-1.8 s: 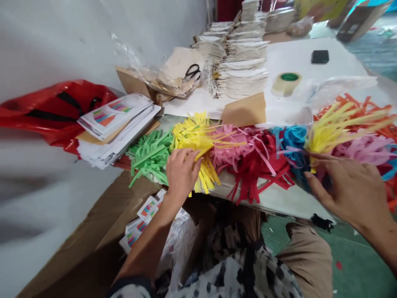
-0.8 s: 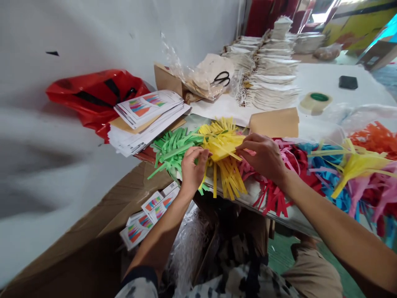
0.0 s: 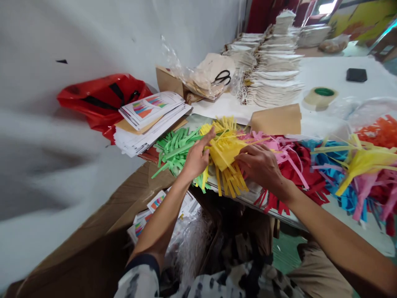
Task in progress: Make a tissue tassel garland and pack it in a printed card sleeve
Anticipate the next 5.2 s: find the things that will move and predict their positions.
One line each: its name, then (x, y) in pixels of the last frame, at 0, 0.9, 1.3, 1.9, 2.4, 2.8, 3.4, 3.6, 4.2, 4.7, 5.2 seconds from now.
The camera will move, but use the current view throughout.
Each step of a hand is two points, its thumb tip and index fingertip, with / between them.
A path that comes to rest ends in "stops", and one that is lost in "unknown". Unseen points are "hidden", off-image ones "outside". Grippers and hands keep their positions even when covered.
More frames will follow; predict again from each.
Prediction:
yellow fringed tissue sheet: (226, 150) (229, 149) (228, 151) (224, 147) (224, 145) (299, 97) outside hidden hidden outside (360, 236)
left hand: (208, 152)/(219, 138) (221, 153)/(215, 163) (225, 154)/(217, 158) (226, 154)/(213, 164) (217, 149)/(208, 162) (211, 150)/(205, 157) unknown
right hand: (238, 158)/(236, 160) (240, 154)/(237, 156) (237, 159)/(231, 155) (224, 160)/(227, 161) (236, 146)/(237, 148) (313, 99)/(300, 108) unknown

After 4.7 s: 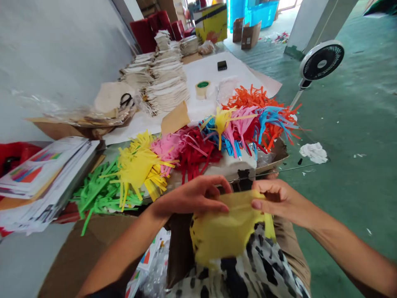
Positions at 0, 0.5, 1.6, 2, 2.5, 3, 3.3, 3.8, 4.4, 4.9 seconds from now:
yellow fringed tissue sheet: (228, 223) (234, 171) (233, 167) (232, 167) (238, 166) (236, 163) (228, 168) (238, 171) (235, 169) (234, 168)
left hand: (231, 208)/(228, 196) (234, 193)/(239, 172) (220, 166)/(218, 170) (219, 163)/(217, 168) (230, 169)/(235, 166) (228, 177)/(240, 172) (207, 180)/(218, 180) (234, 180)/(238, 174) (222, 168)/(219, 174) (228, 169)/(231, 166)
right hand: (249, 204)/(261, 208) (245, 160)/(250, 160) (246, 164)/(250, 166) (244, 164)/(251, 167) (248, 165)/(252, 164) (250, 180)/(239, 168) (252, 181)/(239, 172) (250, 177)/(244, 175) (248, 166)/(253, 170) (245, 172)/(238, 168)

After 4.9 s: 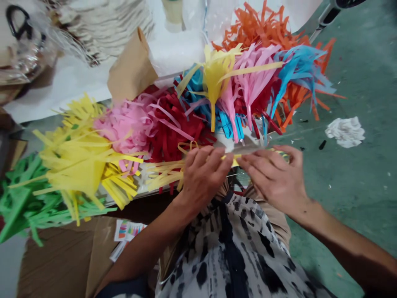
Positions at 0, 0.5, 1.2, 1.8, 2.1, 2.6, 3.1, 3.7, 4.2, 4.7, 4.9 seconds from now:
yellow fringed tissue sheet: (234, 160) (240, 159) (242, 166) (237, 163) (236, 163) (226, 165) (241, 163) (236, 162) (236, 163) (240, 179) (255, 194)
left hand: (225, 162)/(229, 157) (229, 175)/(240, 166) (236, 174)/(235, 172) (220, 164)/(215, 165) (219, 162)/(215, 162) (191, 168)/(201, 167) (231, 162)/(232, 165) (224, 160)/(220, 162) (229, 170)/(238, 163) (236, 187)/(241, 178) (258, 203)/(257, 205)
right hand: (251, 166)/(240, 159) (265, 177)/(255, 166) (262, 171)/(255, 168) (255, 160)/(258, 161) (253, 158)/(258, 158) (266, 171)/(253, 166) (254, 165)/(249, 164) (250, 160)/(253, 158) (253, 171)/(240, 169) (252, 178)/(245, 178) (268, 188)/(265, 192)

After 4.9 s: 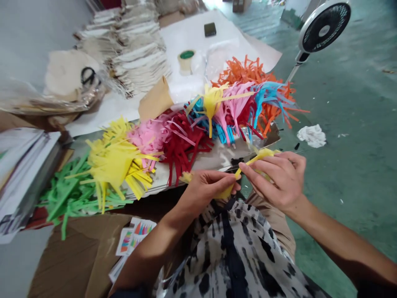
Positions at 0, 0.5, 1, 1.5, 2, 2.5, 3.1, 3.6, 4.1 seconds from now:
yellow fringed tissue sheet: (238, 174) (237, 183) (235, 186) (199, 178) (189, 174) (191, 169) (203, 176) (204, 179) (212, 181)
left hand: (238, 177)/(241, 184) (249, 171)/(244, 172) (246, 169)/(240, 171) (191, 156)/(193, 157) (173, 152)/(177, 155) (187, 160)/(188, 162) (206, 169)/(206, 171) (211, 174)/(205, 169) (220, 179)/(217, 175)
right hand: (247, 170)/(242, 170) (246, 161)/(249, 172) (242, 157)/(246, 171) (184, 90)/(186, 91) (176, 86)/(179, 86) (188, 155)/(188, 155) (211, 166)/(211, 164) (211, 173)/(213, 171) (217, 174)/(221, 177)

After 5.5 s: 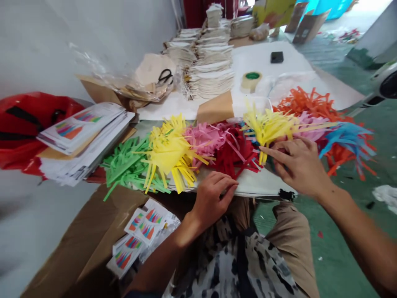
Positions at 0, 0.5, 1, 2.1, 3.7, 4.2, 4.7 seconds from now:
yellow fringed tissue sheet: (273, 128) (265, 131) stops
green fringed tissue sheet: hidden hidden hidden (105, 174) (97, 136) (133, 150) (196, 177)
stack of green fringed tissue: (127, 164) (127, 164) (127, 164) (127, 164) (122, 172) (134, 167) (125, 166)
left hand: (236, 187)/(239, 187) (151, 184)/(155, 182) (111, 177)/(114, 177) (89, 179)/(104, 183) (44, 147)/(58, 154) (88, 152)/(98, 163) (36, 205)/(88, 181)

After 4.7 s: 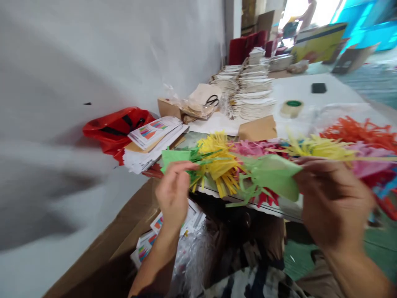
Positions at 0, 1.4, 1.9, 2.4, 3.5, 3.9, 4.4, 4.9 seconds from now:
green fringed tissue sheet: (273, 175) (341, 218) (335, 217) (331, 212) (332, 212) (331, 211) (331, 209) (335, 208)
left hand: (183, 170)/(193, 165) (337, 226)/(340, 201) (325, 232)/(339, 224) (320, 211)/(315, 214) (318, 209)/(334, 200) (328, 236)/(337, 218) (314, 227)/(326, 220) (331, 225)/(334, 213)
right hand: (299, 176)/(303, 177) (355, 217)/(354, 210) (359, 244)/(343, 225) (353, 221)/(348, 219) (337, 213)/(349, 220) (355, 209)/(367, 216) (354, 242)/(337, 220) (349, 238)/(334, 222)

